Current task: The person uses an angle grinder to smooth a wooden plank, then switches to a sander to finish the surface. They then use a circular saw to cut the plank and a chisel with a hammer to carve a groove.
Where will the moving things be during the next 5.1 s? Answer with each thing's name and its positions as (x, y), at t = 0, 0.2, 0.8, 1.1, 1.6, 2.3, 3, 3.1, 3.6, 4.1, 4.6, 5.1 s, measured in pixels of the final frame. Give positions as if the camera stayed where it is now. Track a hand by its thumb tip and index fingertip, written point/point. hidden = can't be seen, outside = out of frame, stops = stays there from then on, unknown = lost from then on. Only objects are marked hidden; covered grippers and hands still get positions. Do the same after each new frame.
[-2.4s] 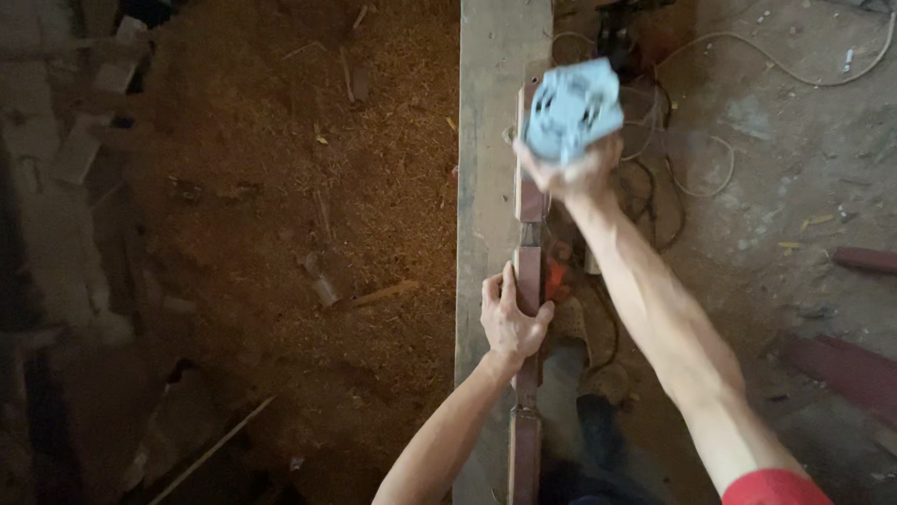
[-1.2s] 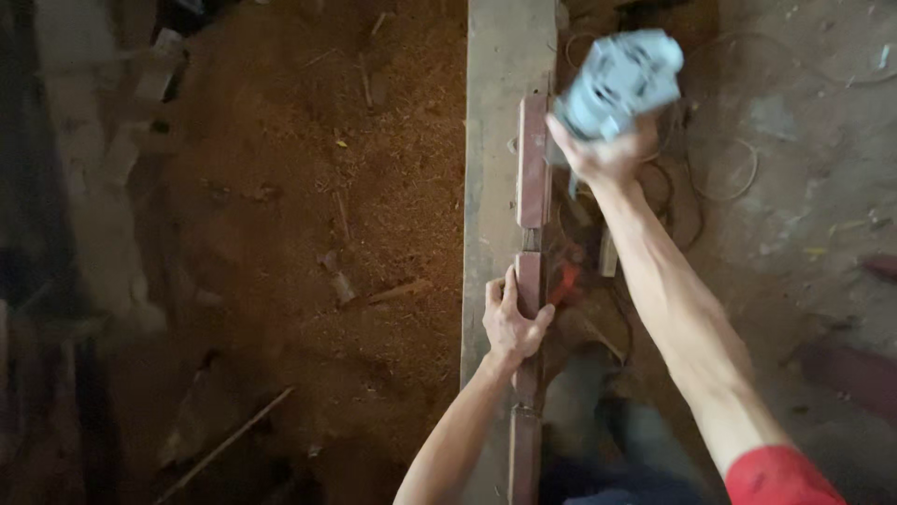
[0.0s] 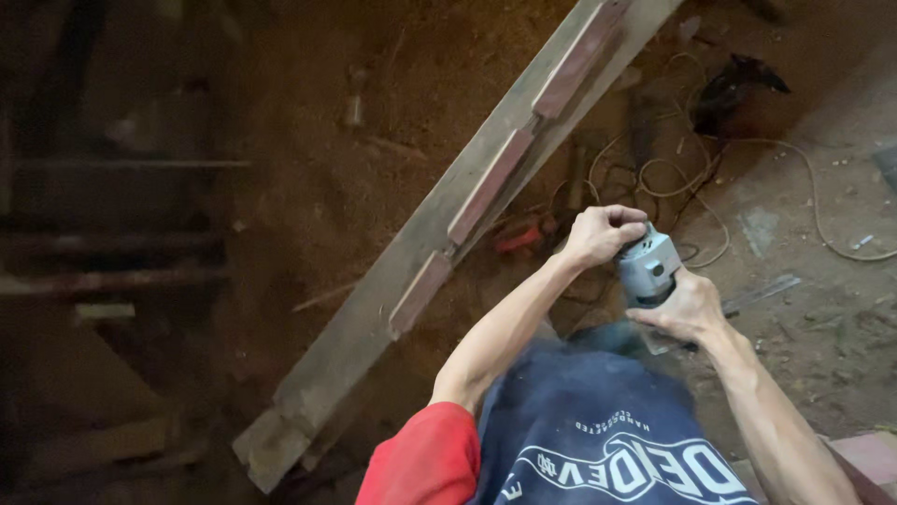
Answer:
light blue handheld trim router: (649, 275) (668, 276) (826, 162) (798, 160) (805, 183) (805, 183) (805, 183) (805, 183) (805, 183) hidden hidden hidden
notched reddish-brown wooden piece: (491, 185) (491, 185) (491, 185) (491, 185) (491, 185) (491, 185) (513, 154) (523, 156) (478, 206) (484, 243) (466, 240) (477, 236)
red and grey circular saw: (732, 95) (732, 95) (732, 95) (732, 95) (732, 95) (762, 79) (716, 212) (703, 215) (674, 181) (634, 240) (562, 213) (576, 168)
left hand: (643, 228)/(641, 216) (648, 222)/(638, 208) (743, 179)/(729, 188) (743, 159)/(734, 166) (721, 162)/(716, 170) (683, 243)/(677, 249) (541, 157)/(510, 134) (544, 163)/(516, 135) (493, 220)/(480, 192) (539, 236)/(515, 213) (520, 220)/(504, 199) (505, 216)/(487, 199)
right hand: (633, 314)/(662, 269) (657, 318)/(687, 272) (812, 181)/(850, 163) (796, 169)/(814, 148) (782, 161)/(788, 147) (744, 139)/(751, 137) (700, 249)/(708, 239) (693, 253)/(700, 246) (679, 234)/(686, 222) (702, 256)/(697, 238) (632, 253)/(628, 262) (532, 247)/(546, 233)

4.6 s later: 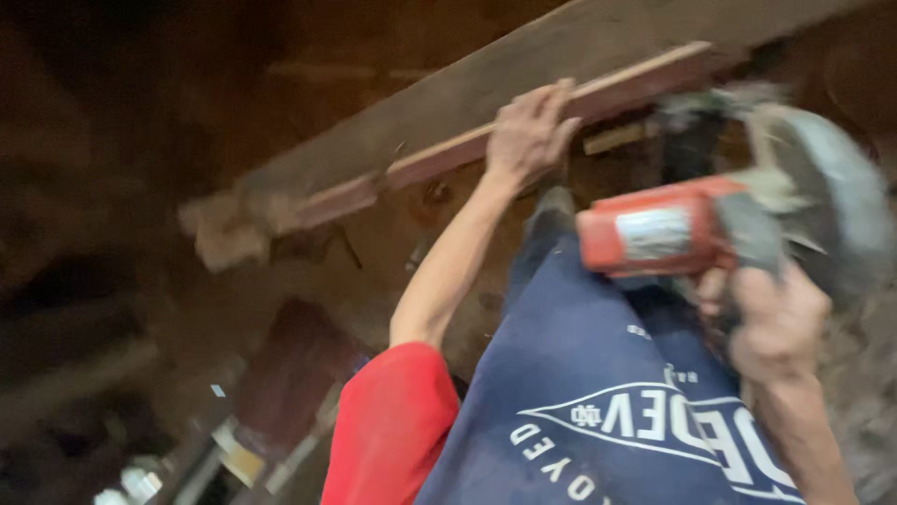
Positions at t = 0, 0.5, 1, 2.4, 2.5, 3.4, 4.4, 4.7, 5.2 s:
notched reddish-brown wooden piece: (498, 140) (463, 151) (404, 200) (409, 198) (408, 200) (411, 207) (417, 187) (447, 171) (497, 144)
red and grey circular saw: (736, 217) outside (896, 84) outside outside outside (885, 23) outside outside
left hand: (574, 127)/(565, 88) (555, 113)/(541, 77) (558, 150)/(551, 110) (557, 151)/(552, 109) (557, 151)/(552, 109) (555, 148)/(552, 106) (550, 148)/(547, 110) unknown
right hand: (748, 272)/(720, 268) (620, 222)/(637, 194) (585, 189)/(599, 176) (584, 166)/(599, 160) (583, 165)/(599, 158) (580, 164)/(598, 135) (597, 108)/(609, 77) (752, 225)/(782, 167) (806, 326)/(822, 308)

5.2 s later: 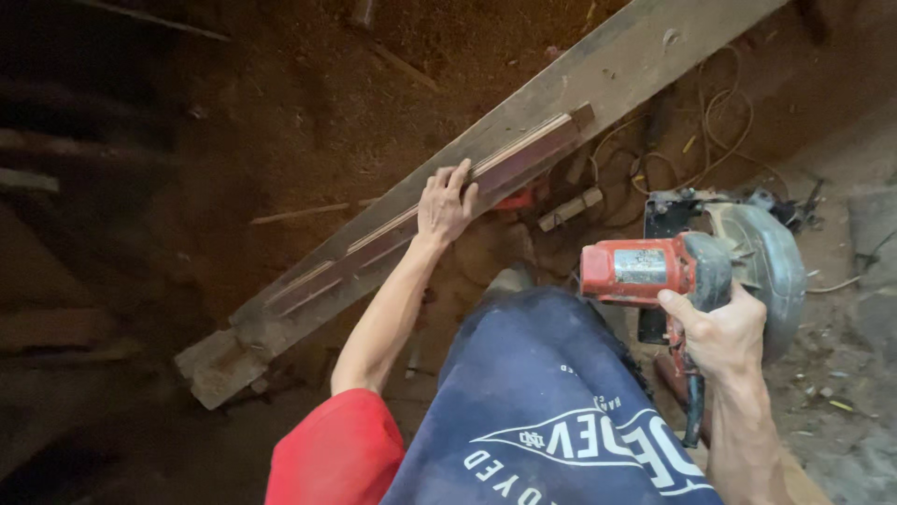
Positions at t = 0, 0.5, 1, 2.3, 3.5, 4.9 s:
notched reddish-brown wooden piece: (435, 213) (416, 214) (411, 223) (421, 221) (389, 225) (359, 226)
red and grey circular saw: (701, 267) (544, 190) (532, 173) (539, 167) (487, 78) (584, 228)
left hand: (472, 189)/(467, 167) (463, 178)/(454, 155) (462, 190)/(456, 171) (481, 200)/(472, 188) (500, 211)/(468, 179) (362, 237)/(361, 200)
right hand: (660, 292)/(675, 274) (503, 246)/(520, 218) (473, 239)/(479, 215) (485, 229)/(483, 194) (430, 147)/(434, 114) (553, 275)/(570, 251)

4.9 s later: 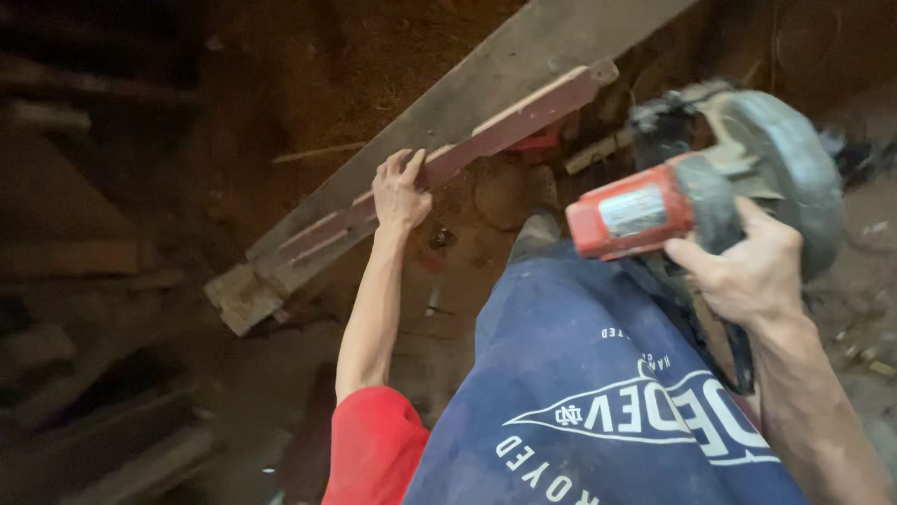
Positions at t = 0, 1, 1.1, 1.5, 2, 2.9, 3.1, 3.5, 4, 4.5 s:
notched reddish-brown wooden piece: (418, 180) (440, 195) (439, 192) (439, 192) (437, 192) (432, 194) (435, 187) (427, 202) (424, 227) (454, 205)
red and grey circular saw: (715, 189) (578, 162) (578, 159) (576, 151) (571, 145) (562, 139) (559, 135) (560, 130) (567, 120) (681, 200)
left hand: (419, 192)/(422, 151) (484, 165)/(469, 140) (483, 166)/(470, 141) (483, 162)/(476, 137) (486, 163)/(478, 135) (487, 164)/(486, 144) (493, 164)/(490, 147) (503, 178)/(501, 156) (491, 183)/(486, 154) (497, 191)/(500, 162)
right hand: (672, 239)/(690, 214) (510, 240)/(520, 209) (509, 236)/(518, 203) (506, 229)/(517, 190) (500, 223)/(512, 182) (491, 211)/(498, 179) (491, 210)/(497, 174) (496, 209)/(498, 161) (492, 185)/(493, 157) (649, 263)/(664, 225)

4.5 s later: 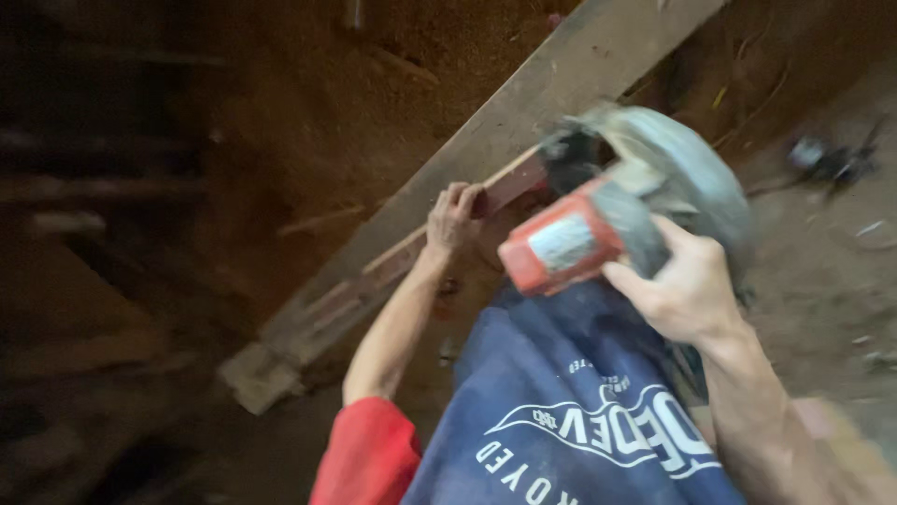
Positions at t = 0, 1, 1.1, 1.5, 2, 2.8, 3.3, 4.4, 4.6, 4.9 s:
notched reddish-brown wooden piece: (442, 231) (423, 232) (419, 232) (422, 239) (416, 249) (410, 254) (410, 257) (399, 280) (411, 273) (405, 272)
red and grey circular saw: (631, 203) (582, 188) (583, 175) (596, 159) (602, 151) (594, 141) (587, 133) (555, 107) (577, 88) (611, 83)
left hand: (481, 213)/(479, 186) (481, 185)/(463, 161) (479, 187)/(463, 164) (496, 203)/(491, 184) (501, 198)/(500, 182) (498, 199)/(494, 183) (497, 205)/(493, 189) (502, 225)/(502, 206) (494, 230)/(493, 210) (481, 226)/(473, 205)
right hand: (610, 267)/(621, 229) (507, 264)/(521, 233) (500, 262)/(512, 233) (503, 255)/(512, 223) (503, 251)/(511, 222) (498, 248)/(503, 209) (490, 244)/(494, 203) (463, 223)/(465, 185) (473, 200)/(476, 180) (506, 181)/(506, 144)

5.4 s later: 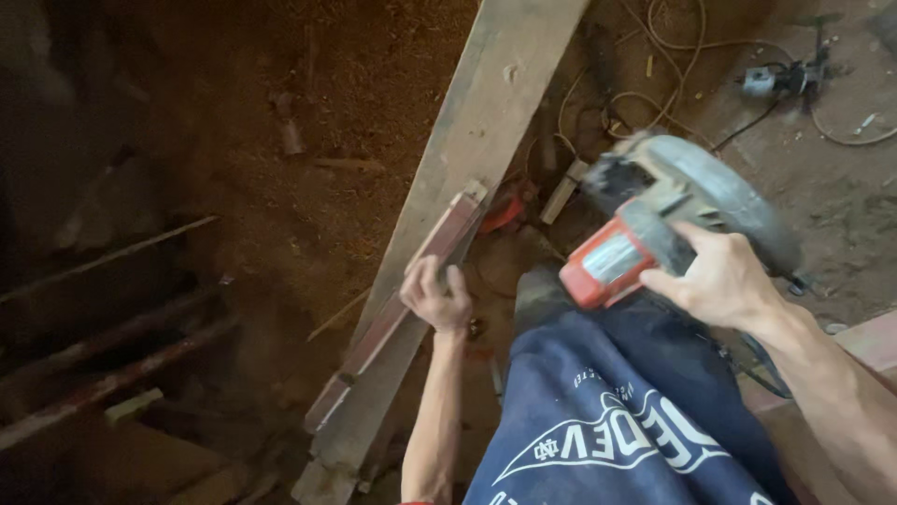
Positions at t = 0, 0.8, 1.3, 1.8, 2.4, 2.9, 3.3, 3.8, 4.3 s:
notched reddish-brown wooden piece: (412, 288) hidden hidden hidden (348, 367) (419, 361) (458, 358) (455, 372) (440, 379)
red and grey circular saw: (673, 217) (732, 17) hidden hidden (712, 106) stops
wide steel chisel: hidden outside outside outside (503, 279) (425, 456) (465, 410) (451, 428) (519, 311)
wooden-handled hatchet hammer: hidden outside outside outside (570, 224) (511, 321) (561, 267) (520, 295) (607, 250)
left hand: (457, 264)/(437, 254) (615, 107)/(602, 106) (576, 100)/(561, 107) (564, 91)/(544, 72) (563, 261)/(546, 254) (483, 306)/(447, 300) (504, 291)/(475, 288) (500, 303)/(477, 289) (580, 230)/(559, 225)
right hand: (644, 275)/(657, 224) (707, 62)/(704, 52) (692, 105)/(704, 87) (615, 143)/(639, 143) (602, 217)/(622, 207) (523, 261)/(536, 242) (532, 221)/(535, 207) (528, 256)/(536, 237) (610, 210)/(614, 198)

